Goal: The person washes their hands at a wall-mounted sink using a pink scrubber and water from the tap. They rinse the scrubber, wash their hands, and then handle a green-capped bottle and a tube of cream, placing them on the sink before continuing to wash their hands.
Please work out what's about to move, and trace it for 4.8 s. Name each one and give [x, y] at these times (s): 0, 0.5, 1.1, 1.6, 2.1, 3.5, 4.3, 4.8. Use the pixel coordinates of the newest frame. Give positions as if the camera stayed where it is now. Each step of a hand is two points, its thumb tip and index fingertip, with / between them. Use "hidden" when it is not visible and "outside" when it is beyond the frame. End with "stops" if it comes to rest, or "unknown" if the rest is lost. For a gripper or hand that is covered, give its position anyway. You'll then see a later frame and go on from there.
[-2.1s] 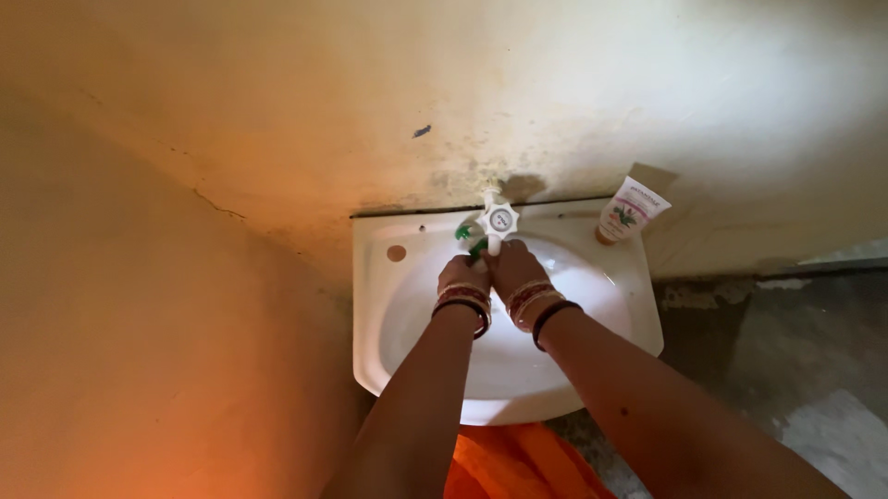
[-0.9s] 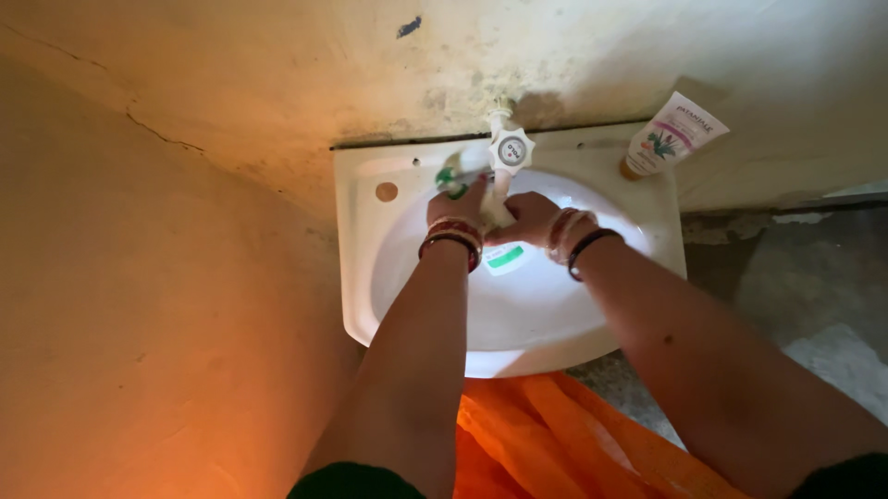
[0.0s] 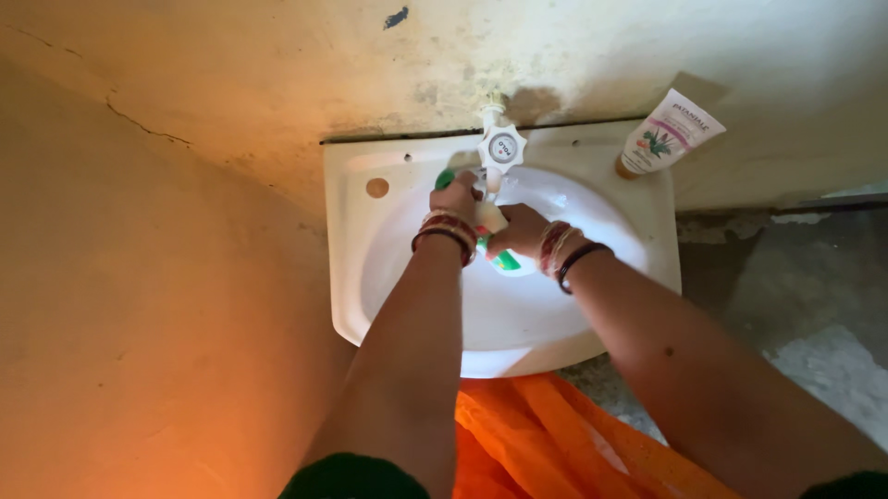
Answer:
white soap bottle with green pump: [493, 229] [492, 212] [492, 211] [485, 193] [480, 195] [516, 221] [489, 200] [490, 202]
left hand: [471, 171]/[477, 183] [478, 168]/[475, 189] [476, 151]/[477, 164] [478, 159]/[470, 184] [459, 168]/[460, 185] [502, 168]/[496, 168] [429, 150]/[464, 170] [470, 149]/[460, 171]
right hand: [484, 248]/[483, 230] [476, 234]/[507, 183] [465, 230]/[485, 184] [476, 221]/[496, 196] [478, 228]/[495, 187] [506, 251]/[504, 201] [483, 228]/[509, 194] [475, 231]/[504, 187]

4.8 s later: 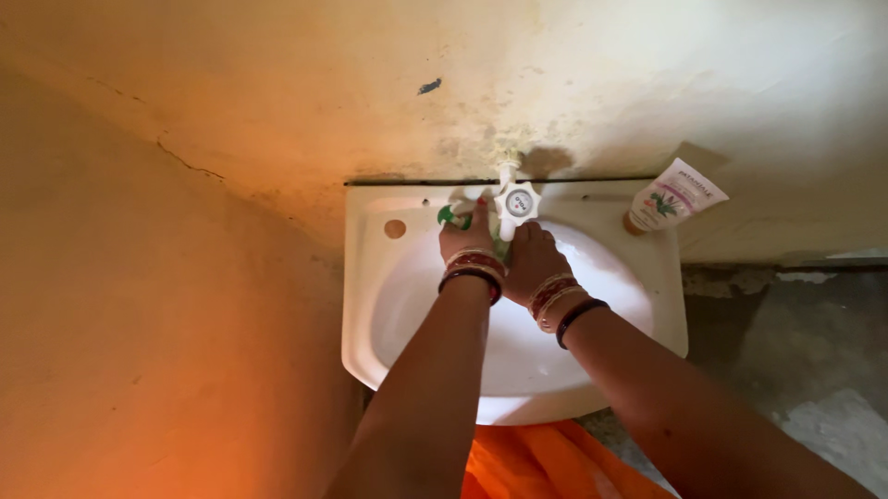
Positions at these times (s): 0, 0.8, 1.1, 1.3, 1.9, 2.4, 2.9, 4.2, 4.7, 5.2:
white soap bottle with green pump: [501, 249] [518, 283] [514, 283] [510, 293] [499, 280] [502, 283] [507, 267] [520, 262] [514, 259] [521, 238]
left hand: [485, 200]/[474, 218] [476, 301]/[476, 306] [505, 152]/[490, 166] [554, 149]/[521, 172] [563, 226]/[534, 225] [557, 212]/[555, 198] [517, 260]/[504, 254] [505, 247]/[510, 243] [494, 254]/[496, 224] [470, 242]/[450, 249]
right hand: [485, 276]/[515, 236] [527, 295]/[524, 247] [509, 289]/[515, 258] [496, 287]/[511, 263] [505, 295]/[507, 254] [506, 300]/[503, 255] [516, 274]/[506, 240] [518, 246]/[520, 241] [528, 243]/[522, 238] [583, 239]/[564, 228]

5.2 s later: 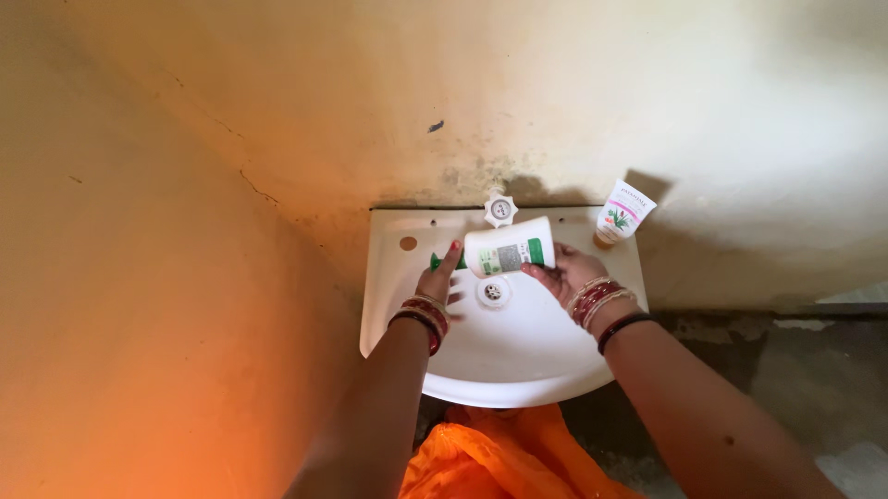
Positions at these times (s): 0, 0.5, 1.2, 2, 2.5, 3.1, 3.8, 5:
white soap bottle with green pump: [502, 249] [461, 254] [408, 224] [407, 216] [405, 227] [399, 225] stops
left hand: [461, 249]/[448, 261] [455, 227]/[429, 214] [415, 220]/[390, 194] [415, 249]/[392, 197] [402, 244]/[394, 216] [401, 238]/[389, 215] [399, 249]/[378, 221] [489, 384]/[487, 371]
right hand: [550, 249]/[537, 243] [504, 254]/[506, 243] [436, 214]/[434, 206] [417, 247]/[409, 198] [411, 236]/[397, 199] [393, 204]/[391, 199] [389, 205]/[391, 195] [516, 375]/[502, 368]

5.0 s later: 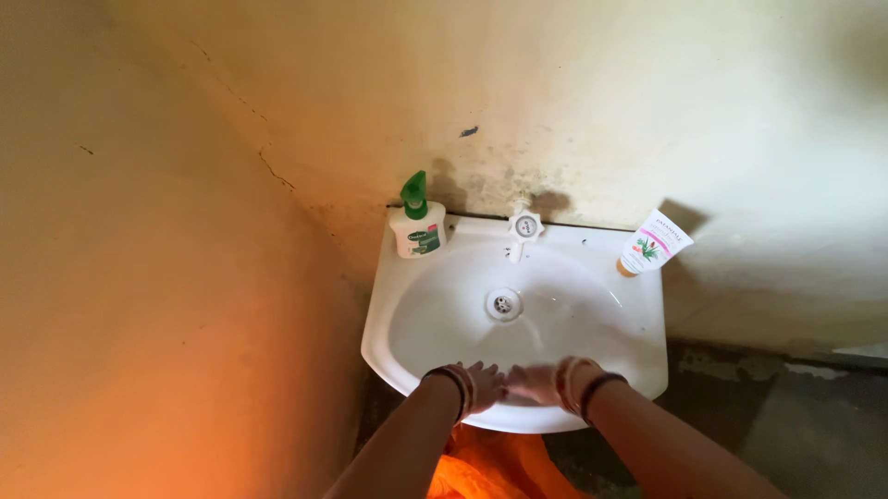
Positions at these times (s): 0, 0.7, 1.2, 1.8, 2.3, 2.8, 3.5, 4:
left hand: [499, 396]/[497, 382] [513, 388]/[506, 370] [503, 248]/[496, 240] [530, 257]/[538, 219] [541, 241]/[525, 210] [523, 240]/[540, 223] [528, 239]/[537, 219] [514, 274]/[504, 217]
right hand: [527, 389]/[512, 380] [534, 402]/[521, 387] [510, 268]/[500, 249] [521, 257]/[522, 257] [516, 249]/[512, 251] [558, 225]/[558, 232] [516, 243]/[515, 216] [547, 250]/[543, 228]

